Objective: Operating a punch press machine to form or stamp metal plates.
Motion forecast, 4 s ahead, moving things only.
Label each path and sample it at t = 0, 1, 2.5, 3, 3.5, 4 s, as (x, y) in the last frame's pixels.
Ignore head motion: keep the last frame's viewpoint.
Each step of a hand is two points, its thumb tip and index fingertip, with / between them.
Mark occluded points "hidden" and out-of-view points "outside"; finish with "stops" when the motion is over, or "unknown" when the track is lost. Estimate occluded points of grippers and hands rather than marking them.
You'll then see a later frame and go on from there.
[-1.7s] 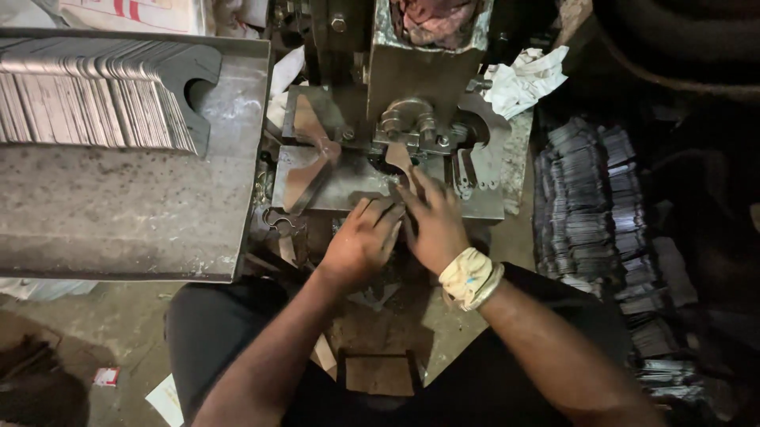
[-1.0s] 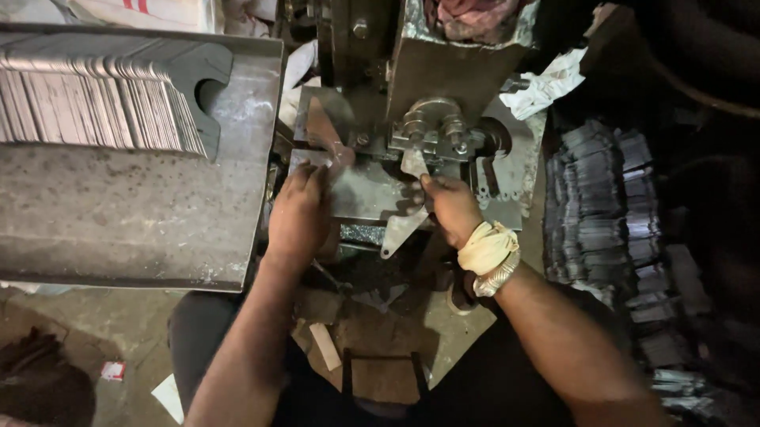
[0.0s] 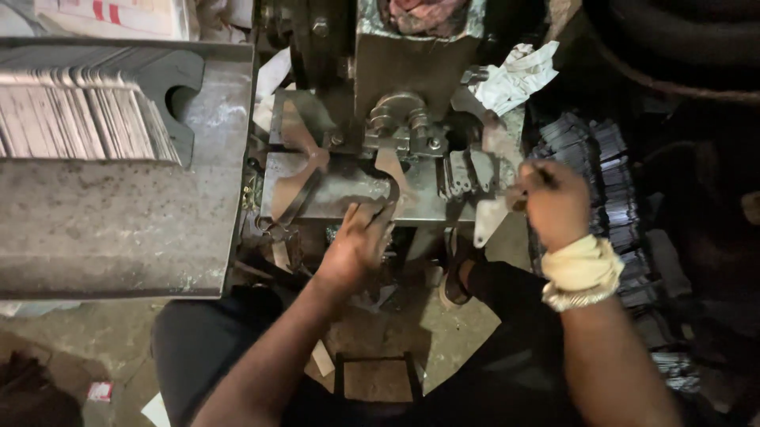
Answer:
curved flat metal plate: (508, 190) (465, 148) (465, 148) hidden hidden hidden
curved flat metal plate: (404, 196) (400, 197) (390, 203) (480, 194) (460, 157) (460, 157)
curved flat metal plate: (315, 158) (315, 158) (336, 183) (408, 189) (396, 193) (395, 185)
left hand: (390, 235)/(392, 209) (386, 239)/(390, 207) (318, 224)/(321, 193) (389, 234)/(391, 204) (377, 242)/(384, 213) (386, 246)/(389, 220)
right hand: (521, 170)/(516, 168) (510, 125)/(509, 120) (397, 184)/(387, 189) (495, 191)/(492, 188) (472, 117)/(478, 112) (408, 233)/(390, 198)

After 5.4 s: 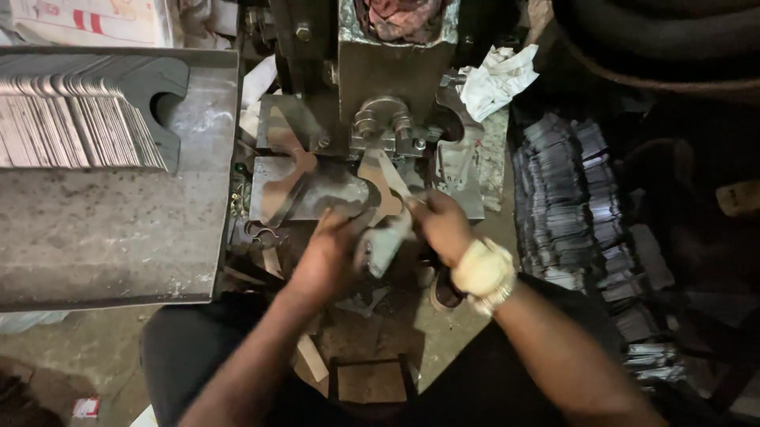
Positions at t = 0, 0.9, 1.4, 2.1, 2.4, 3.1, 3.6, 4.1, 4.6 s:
curved flat metal plate: (401, 211) (462, 149) (462, 149) (462, 149) (462, 149) hidden hidden hidden hidden
curved flat metal plate: (385, 199) (393, 189) (377, 245) (383, 196) (386, 197) (464, 138) (458, 153) stops
curved flat metal plate: (300, 161) (300, 161) (300, 161) (300, 151) (363, 190) (391, 184) (397, 186) (378, 225) (384, 199)
left hand: (367, 241)/(377, 210) (377, 241)/(387, 212) (364, 241)/(363, 204) (289, 191)/(287, 168) (335, 232)/(342, 207) (383, 229)/(382, 203) (386, 231)/(387, 202) (379, 256)/(384, 218) (292, 197)/(284, 170)
right hand: (411, 200)/(408, 205) (476, 150)/(479, 147) (399, 236)/(392, 219) (390, 174)/(382, 184) (392, 177)/(385, 183) (489, 120)/(492, 119) (489, 108)/(478, 112) (393, 247)/(387, 215) (390, 177)/(384, 187)

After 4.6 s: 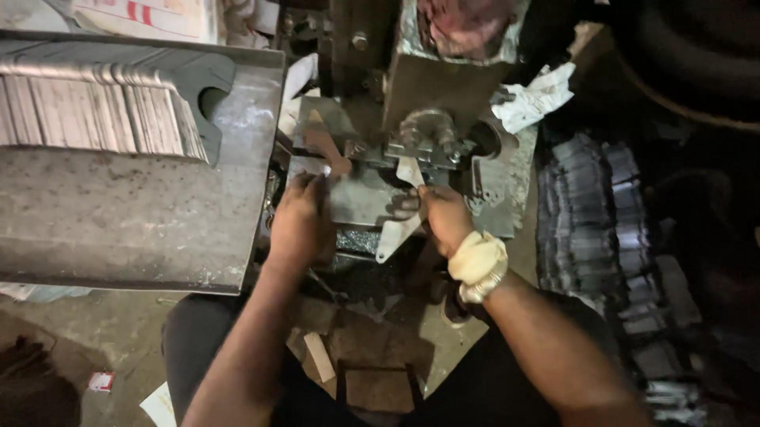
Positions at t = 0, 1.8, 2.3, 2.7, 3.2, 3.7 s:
curved flat metal plate: (416, 210) hidden hidden (518, 179) (518, 179) hidden
curved flat metal plate: (336, 163) hidden (435, 230) (437, 214) (433, 210) (521, 174)
left hand: (325, 201)/(319, 173) (441, 237)/(448, 205) (330, 202)/(333, 182) (345, 201)/(345, 185) (364, 214)/(365, 192) (386, 234)/(389, 214)
right hand: (422, 188)/(415, 198) (476, 192)/(465, 163) (442, 218)/(439, 225) (441, 190)/(434, 197) (440, 193)/(431, 197) (544, 161)/(537, 157)

